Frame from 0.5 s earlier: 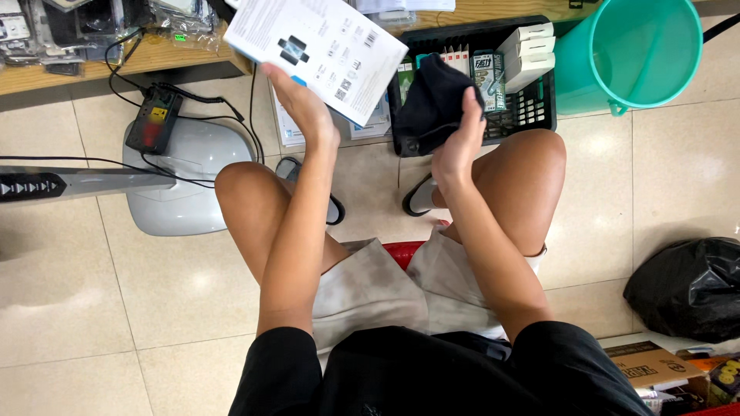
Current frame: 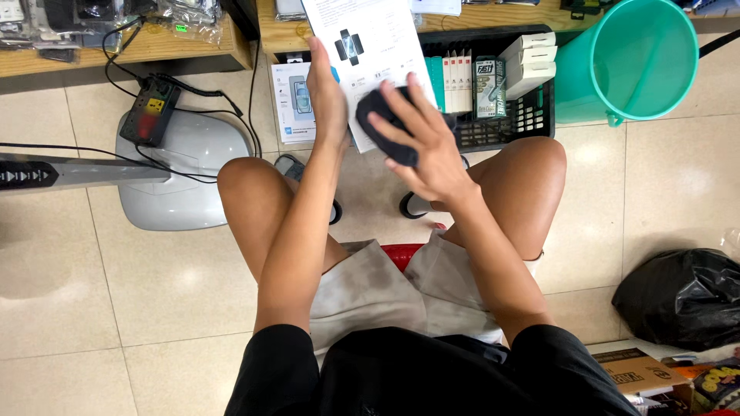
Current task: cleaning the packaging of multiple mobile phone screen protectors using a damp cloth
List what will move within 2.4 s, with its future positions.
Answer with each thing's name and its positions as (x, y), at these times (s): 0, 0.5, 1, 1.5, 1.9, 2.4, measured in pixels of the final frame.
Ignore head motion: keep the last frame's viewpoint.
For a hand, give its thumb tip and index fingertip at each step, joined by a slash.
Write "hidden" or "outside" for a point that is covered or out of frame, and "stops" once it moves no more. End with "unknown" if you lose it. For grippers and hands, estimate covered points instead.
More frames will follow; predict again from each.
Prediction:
white and blue screen protector box: (368, 60) (405, 109) (409, 110) (334, 77) (349, 81) (309, 101)
dark cleaning cloth: (393, 121) (397, 108) (503, 44) (371, 144) (351, 155) (337, 163)
left hand: (311, 42)/(342, 29) (375, 75)/(401, 74) (383, 96)/(388, 78) (327, 69)/(301, 59) (385, 68)/(346, 46) (430, 92)/(409, 70)
right hand: (388, 161)/(376, 117) (397, 119)/(379, 95) (502, 50)/(517, 17) (348, 146)/(369, 114) (363, 132)/(373, 139) (328, 133)/(337, 145)

